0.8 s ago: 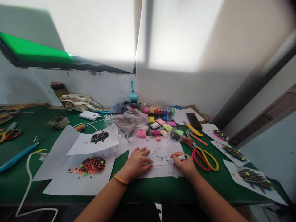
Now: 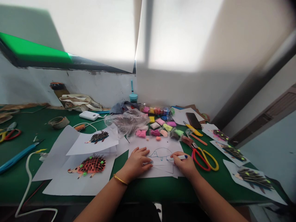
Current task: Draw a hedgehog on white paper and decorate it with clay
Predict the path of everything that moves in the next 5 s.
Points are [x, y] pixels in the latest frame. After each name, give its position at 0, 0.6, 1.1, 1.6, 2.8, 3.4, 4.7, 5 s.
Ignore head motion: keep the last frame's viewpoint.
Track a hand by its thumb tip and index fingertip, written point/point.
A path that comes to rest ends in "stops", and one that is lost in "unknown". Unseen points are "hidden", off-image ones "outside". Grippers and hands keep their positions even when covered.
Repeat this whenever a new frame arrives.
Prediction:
white marker with blue end: [178, 158] [178, 159] [178, 158] [179, 158] [178, 158] [178, 158] [180, 156] [181, 152]
right hand: [174, 155]/[171, 158] [174, 155]/[171, 158] [174, 155]/[171, 158] [175, 155]/[172, 157] [175, 155]/[172, 158] [174, 155]/[172, 158] [176, 153]/[173, 155] [177, 150]/[177, 148]

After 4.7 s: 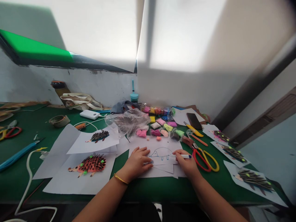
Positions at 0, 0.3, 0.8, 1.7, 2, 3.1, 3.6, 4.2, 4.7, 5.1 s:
white marker with blue end: [180, 156] [181, 152] [178, 144] [168, 149] [162, 150] [159, 153] [161, 151] [172, 149] [170, 151] [168, 153]
right hand: [176, 153]/[173, 155] [178, 150]/[177, 149] [175, 143]/[174, 141] [167, 148]/[166, 147] [160, 149]/[160, 150] [157, 151]/[157, 153] [160, 149]/[159, 151] [170, 146]/[168, 147] [168, 149]/[166, 151] [166, 150]/[164, 152]

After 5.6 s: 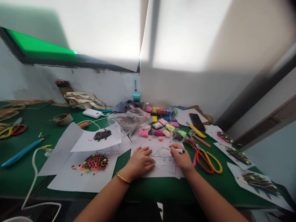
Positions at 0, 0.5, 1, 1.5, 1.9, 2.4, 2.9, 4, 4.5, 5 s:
white marker with blue end: [174, 150] [176, 149] [171, 150] [169, 151] [171, 152] stops
right hand: [171, 147]/[169, 148] [173, 146]/[172, 147] [170, 148]/[168, 150] [167, 150]/[165, 151] [168, 150]/[167, 152] stops

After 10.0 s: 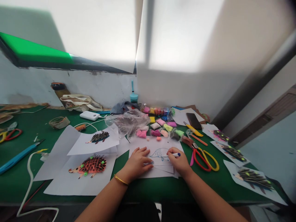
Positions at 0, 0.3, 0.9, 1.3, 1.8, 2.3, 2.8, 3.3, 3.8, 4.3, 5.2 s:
right hand: [170, 153]/[168, 156] [171, 153]/[170, 156] [171, 153]/[169, 155] [171, 152]/[169, 155] [171, 152]/[169, 155] [171, 153]/[170, 156] [169, 151]/[168, 154] [170, 151]/[168, 153] [169, 151]/[168, 153] [168, 150]/[167, 152] [171, 149]/[169, 150]

